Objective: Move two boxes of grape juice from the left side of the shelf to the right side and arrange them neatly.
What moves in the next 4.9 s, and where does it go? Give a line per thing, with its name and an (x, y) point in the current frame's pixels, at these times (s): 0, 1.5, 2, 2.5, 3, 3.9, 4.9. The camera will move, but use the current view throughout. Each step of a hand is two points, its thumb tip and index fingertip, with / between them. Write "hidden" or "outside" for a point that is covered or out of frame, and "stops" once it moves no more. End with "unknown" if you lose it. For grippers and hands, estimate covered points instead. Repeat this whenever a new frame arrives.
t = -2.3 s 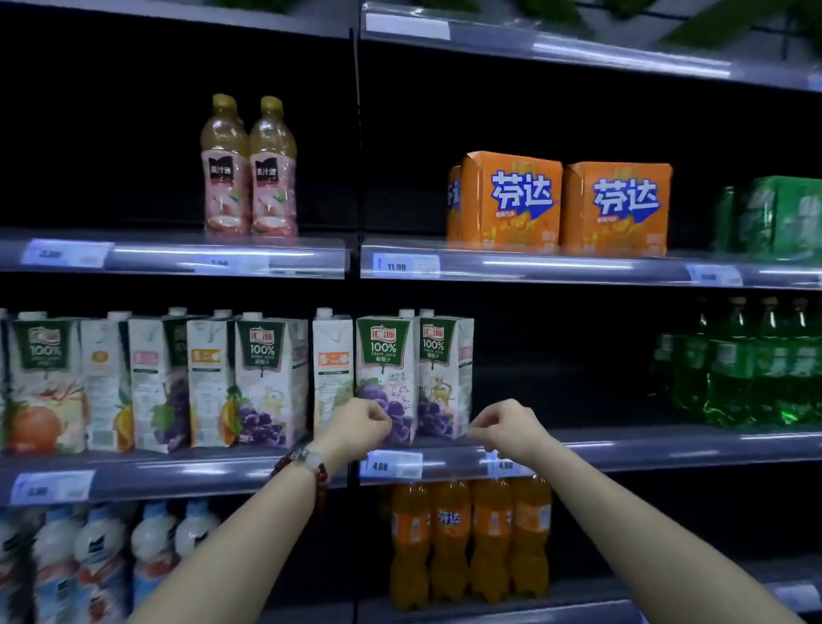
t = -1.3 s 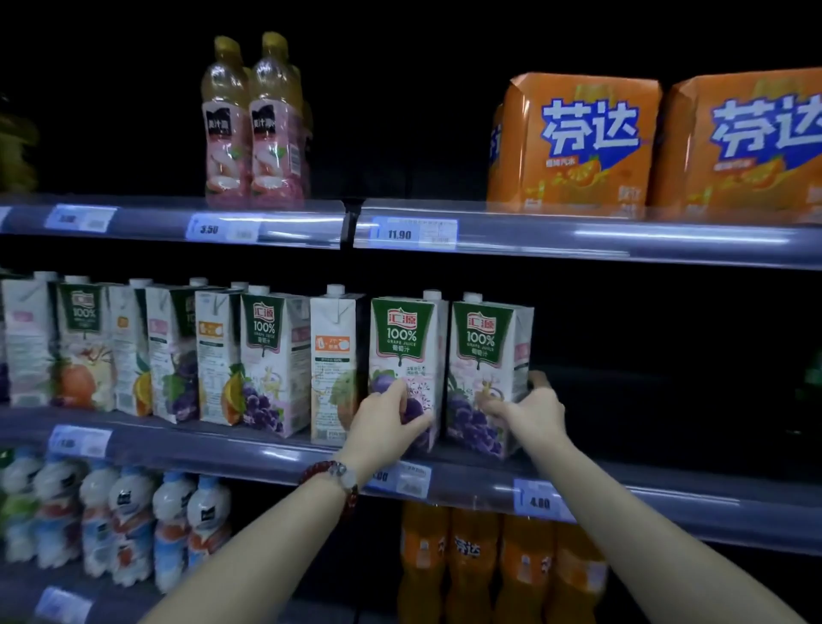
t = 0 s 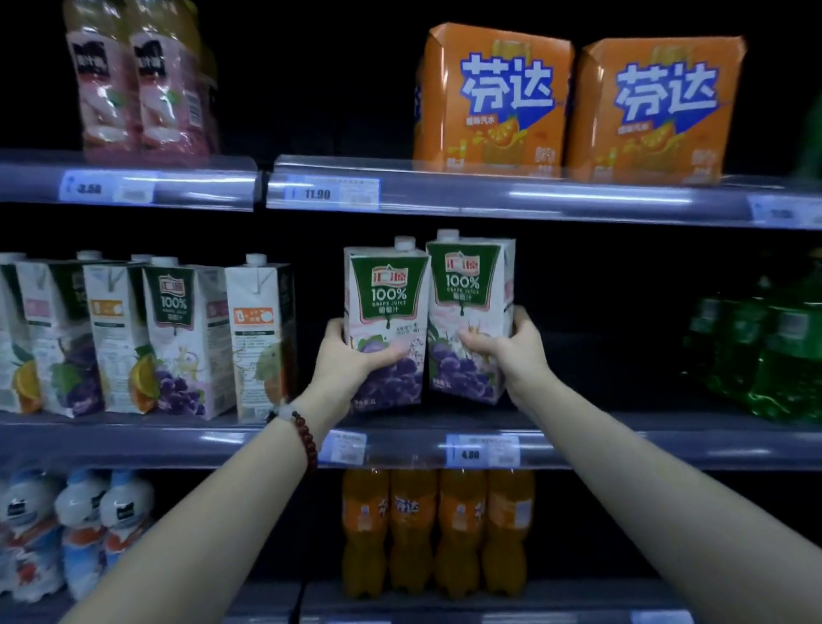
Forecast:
grape juice carton: (387, 328) outside outside outside outside outside outside
grape juice carton with deer picture: (470, 319) outside outside outside outside outside outside
left hand: (406, 356)/(367, 326) outside outside outside outside outside outside
right hand: (454, 340)/(480, 312) outside outside outside outside outside outside

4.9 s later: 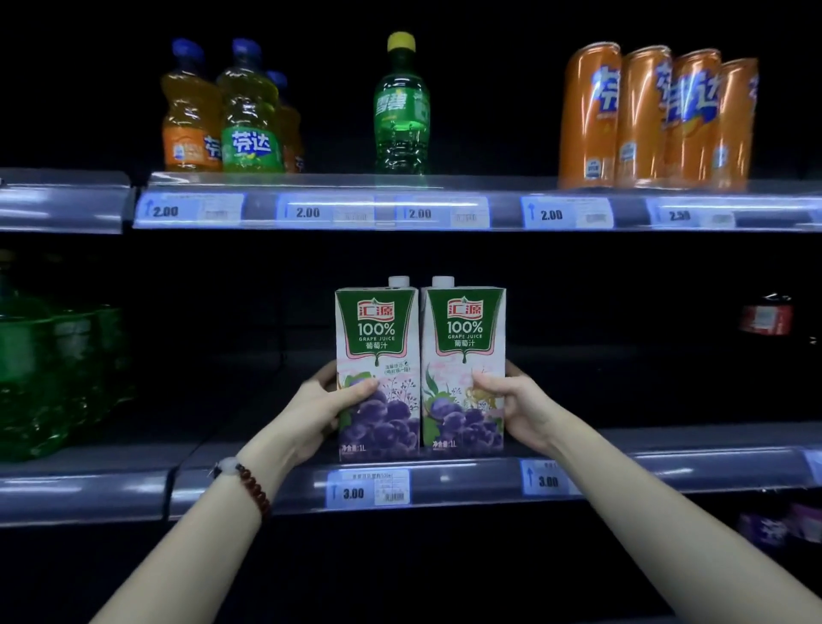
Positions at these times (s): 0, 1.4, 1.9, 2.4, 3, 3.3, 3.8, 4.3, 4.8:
left hand: (379, 389)/(371, 371) (22, 521)/(42, 518) outside outside outside outside outside outside outside
right hand: (467, 382)/(459, 381) (138, 566)/(159, 542) outside outside outside outside outside outside outside

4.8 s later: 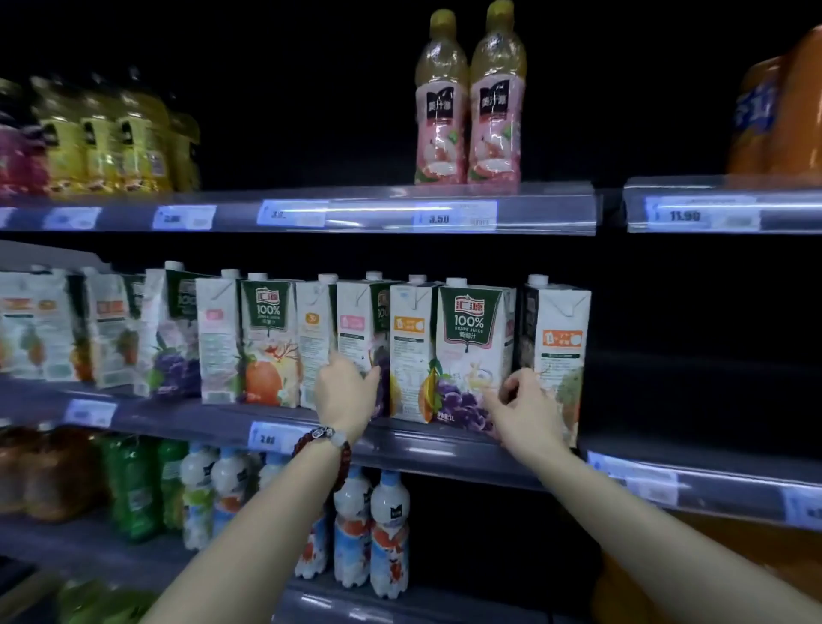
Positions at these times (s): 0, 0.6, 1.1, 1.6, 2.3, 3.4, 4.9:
grape juice carton: (363, 345) (366, 343) (370, 344) (366, 351) (352, 385) outside hidden
grape juice carton with deer picture: (474, 358) (473, 359) (474, 360) (478, 360) (502, 360) outside hidden
left hand: (375, 367)/(339, 364) (387, 368)/(343, 363) (396, 368)/(352, 353) (391, 357)/(355, 354) (360, 373)/(324, 367) outside unknown
right hand: (484, 388)/(501, 394) (467, 383)/(513, 373) (461, 388)/(490, 379) (458, 374)/(495, 356) (478, 374)/(515, 351) outside unknown

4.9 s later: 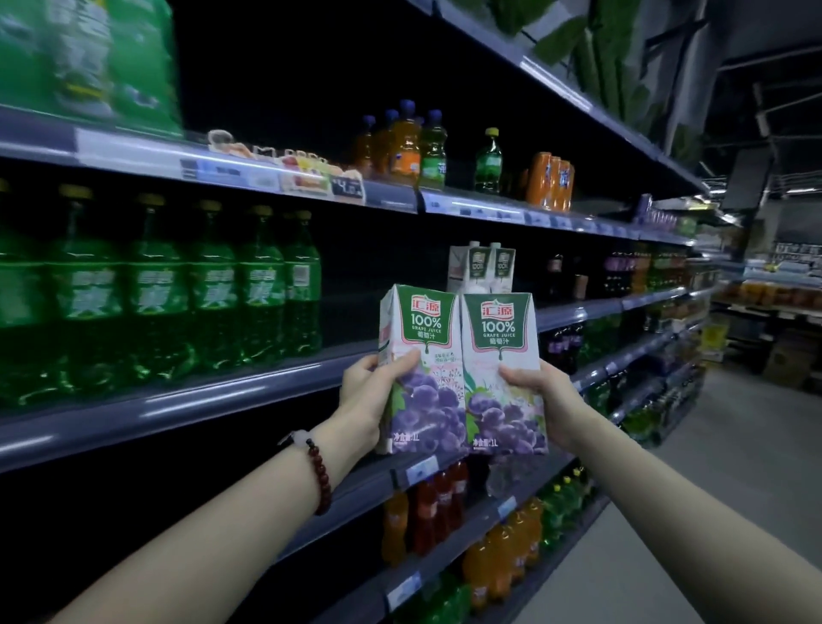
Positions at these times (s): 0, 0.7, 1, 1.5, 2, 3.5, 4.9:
grape juice carton: (423, 369) (547, 332) (560, 304) (551, 284) (532, 277) (522, 284) (525, 284)
grape juice carton with deer picture: (503, 373) (596, 335) (601, 310) (580, 285) (543, 280) (533, 284) (532, 284)
left hand: (422, 357)/(408, 360) (546, 322)/(531, 327) (563, 296)/(547, 299) (551, 279)/(540, 283) (534, 275)/(515, 270) (520, 285)/(499, 284) (515, 297)/(505, 295)
right hand: (494, 383)/(493, 367) (593, 340)/(584, 332) (598, 314)/(593, 308) (581, 288)/(571, 283) (545, 283)/(542, 274) (545, 285)/(530, 282) (535, 289)/(534, 292)

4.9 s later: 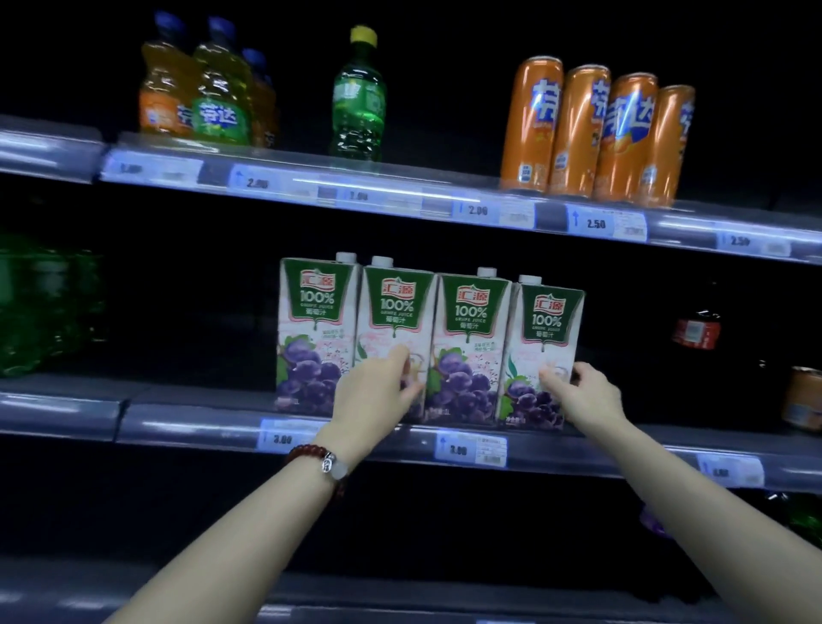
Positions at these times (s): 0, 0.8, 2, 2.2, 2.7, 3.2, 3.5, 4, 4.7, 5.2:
left hand: (423, 372)/(404, 363) outside outside unknown
right hand: (540, 369)/(552, 375) outside outside outside outside outside outside outside outside outside

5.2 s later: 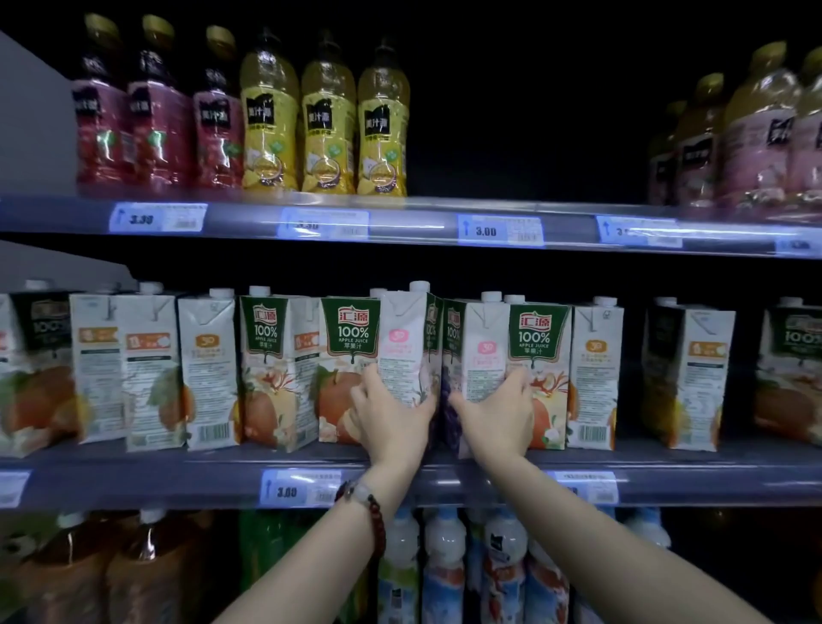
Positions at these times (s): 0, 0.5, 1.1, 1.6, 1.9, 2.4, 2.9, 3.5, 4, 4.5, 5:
grape juice carton with deer picture: (408, 364) (396, 366) (497, 421) (778, 445) outside outside outside outside outside outside outside
grape juice carton: (477, 373) (477, 358) (604, 431) outside outside outside outside outside outside outside outside
left hand: (434, 392)/(384, 369) (422, 391)/(363, 354) (492, 449)/(474, 420) (790, 477)/(709, 422) outside outside outside outside outside outside outside
right hand: (452, 393)/(500, 381) (459, 371)/(496, 357) (621, 438)/(592, 428) outside outside outside outside outside outside outside outside

